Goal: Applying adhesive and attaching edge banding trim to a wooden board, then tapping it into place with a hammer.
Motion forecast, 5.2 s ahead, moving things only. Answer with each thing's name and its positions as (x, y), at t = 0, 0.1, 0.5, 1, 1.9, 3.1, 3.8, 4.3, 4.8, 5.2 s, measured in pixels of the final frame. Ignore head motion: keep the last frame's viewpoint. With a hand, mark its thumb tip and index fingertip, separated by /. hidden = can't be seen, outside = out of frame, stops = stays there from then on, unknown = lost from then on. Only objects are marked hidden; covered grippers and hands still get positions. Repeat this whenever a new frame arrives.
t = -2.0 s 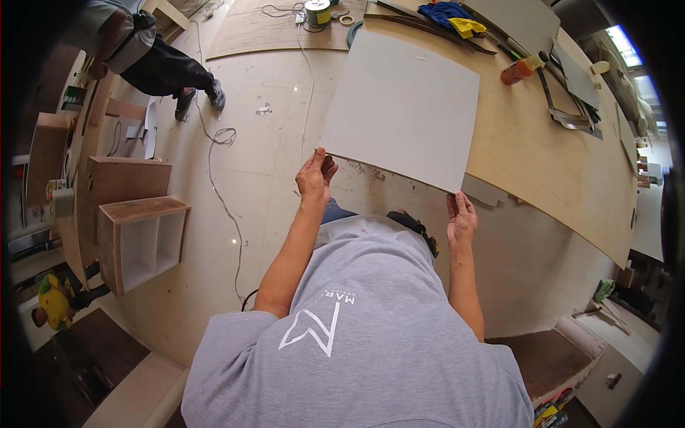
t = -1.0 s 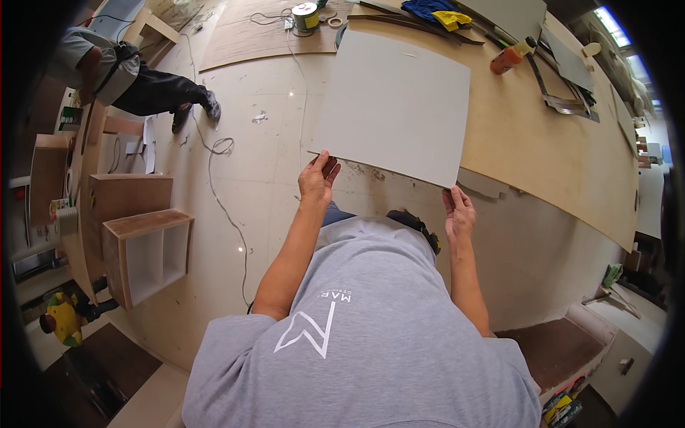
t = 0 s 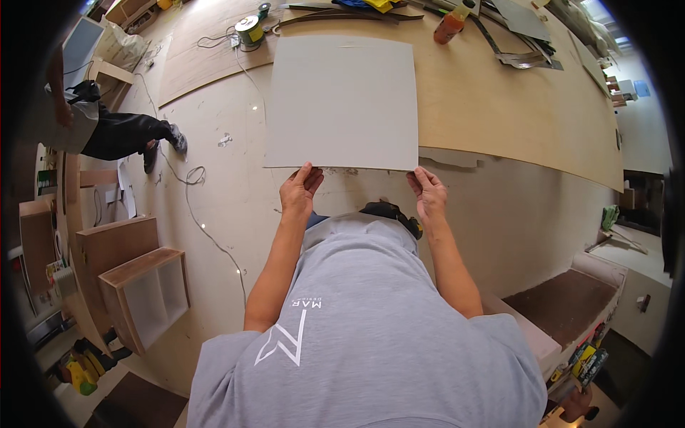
thin edge banding strip: (342, 168) (344, 167) (346, 167) (346, 167) (347, 168) (369, 167) (375, 167) (380, 165) stops
left hand: (309, 161)/(311, 163) (309, 160)/(311, 162) (315, 162)/(316, 163) (326, 161)/(325, 162) (339, 162)/(342, 164) (364, 166)/(372, 148) (367, 166)/(362, 152) (376, 166)/(377, 139) (391, 166)/(383, 138) (392, 166)/(388, 134)

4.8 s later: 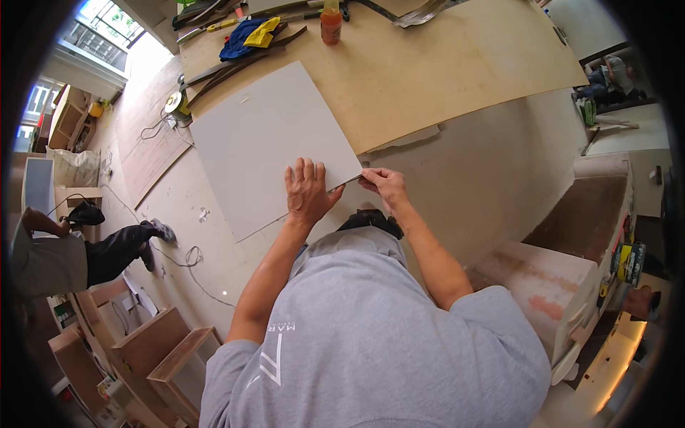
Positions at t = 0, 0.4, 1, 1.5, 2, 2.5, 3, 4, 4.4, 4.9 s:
left hand: (341, 184)/(320, 164) (342, 183)/(323, 157) (341, 183)/(322, 158) (340, 185)/(322, 159) (341, 184)/(321, 159) (340, 186)/(320, 159) (341, 184)/(322, 157) (269, 229)/(267, 212) (258, 232)/(260, 214) (258, 234)/(265, 215)
right hand: (365, 169)/(362, 170) (364, 166)/(361, 168) (362, 166)/(360, 167) (362, 166)/(364, 165) (361, 174)/(360, 166) (362, 174)/(361, 171) (359, 174)/(367, 170) (361, 175)/(348, 160) (373, 171)/(357, 157) (378, 170)/(363, 156)

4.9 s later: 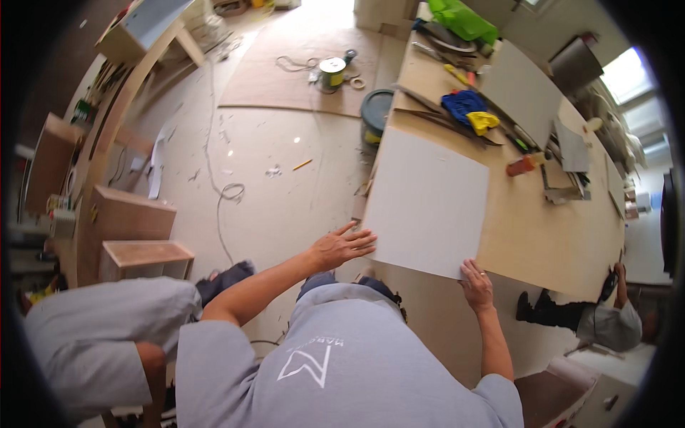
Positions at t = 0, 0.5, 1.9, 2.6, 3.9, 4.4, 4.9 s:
orange-handled claw hammer: (471, 78) (471, 78) (471, 78) (464, 53) (331, 276) (325, 289) (314, 264)
yellow cloth: (483, 122) (483, 122) (483, 122) (483, 122) (489, 112) (387, 262) (361, 256)
left hand: (351, 252)/(372, 244) (352, 257)/(362, 244) (460, 74)/(462, 75) (463, 50)/(460, 51) (492, 121)/(492, 120) (393, 266)/(407, 274) (363, 247)/(376, 257)
right hand: (464, 278)/(465, 263) (453, 274)/(458, 262) (409, 201)/(424, 206) (433, 113)/(441, 117) (341, 262)/(335, 259) (326, 289)/(331, 284) (308, 258)/(315, 256)

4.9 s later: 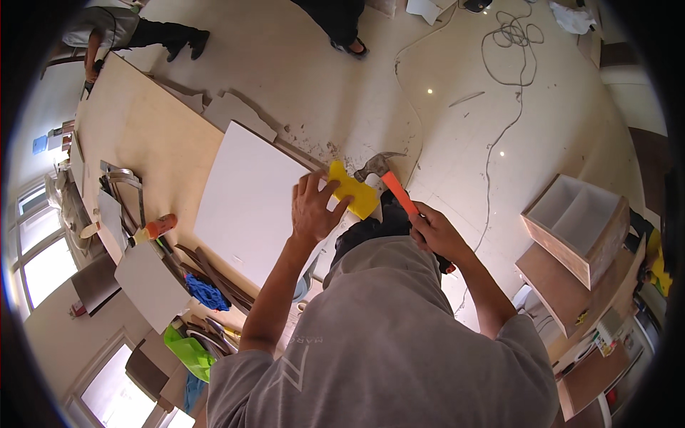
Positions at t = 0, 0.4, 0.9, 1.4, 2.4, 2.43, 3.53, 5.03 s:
orange-handled claw hammer: (408, 207) (407, 212) (408, 221) (410, 214) (393, 201) (392, 198) (396, 209) (360, 156)
yellow cloth: (352, 190) (357, 197) (357, 200) (357, 200) (352, 193) (346, 190) (340, 189) (304, 164)
left hand: (347, 197)/(337, 180) (357, 208)/(338, 183) (360, 213)/(336, 182) (361, 212)/(332, 180) (352, 202)/(330, 179) (345, 193)/(325, 175) (331, 186)/(317, 168) (315, 174)/(277, 153)
right hand: (411, 213)/(402, 207) (413, 211)/(406, 195) (413, 217)/(405, 204) (413, 212)/(406, 201) (393, 206)/(384, 195) (394, 203)/(386, 192) (396, 206)/(389, 199) (355, 159)/(348, 159)

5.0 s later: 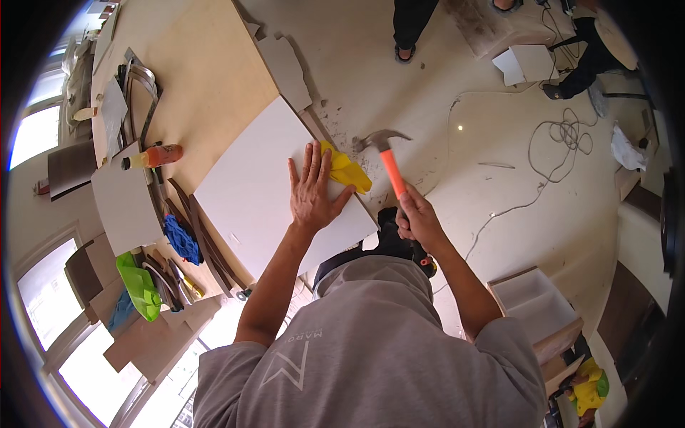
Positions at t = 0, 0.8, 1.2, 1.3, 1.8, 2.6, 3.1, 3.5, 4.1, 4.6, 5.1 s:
orange-handled claw hammer: (399, 189) (394, 203) (385, 188) (397, 181) (389, 174) (387, 145) (381, 169) (383, 183) (380, 176) (389, 188) (401, 198)
yellow cloth: (346, 169) (341, 170) (341, 168) (341, 166) (364, 178) (340, 121) (331, 121) (325, 117) (332, 138) (328, 133) (345, 165)
left hand: (351, 185)/(327, 146) (329, 180)/(316, 150) (330, 177)/(316, 149) (329, 176)/(317, 148) (354, 184)/(346, 154) (329, 128)/(318, 99) (320, 127)/(312, 100) (315, 127)/(307, 100) (322, 148)/(312, 121) (321, 146)/(310, 120) (336, 178)/(325, 151)
right hand: (398, 195)/(388, 186) (400, 204)/(390, 197) (393, 185)/(381, 179) (400, 182)/(388, 175) (380, 179)/(375, 174) (389, 145)/(377, 139) (389, 163)/(377, 161) (384, 183)/(372, 181) (386, 172)/(375, 169) (394, 187)/(382, 184) (403, 200)/(390, 193)

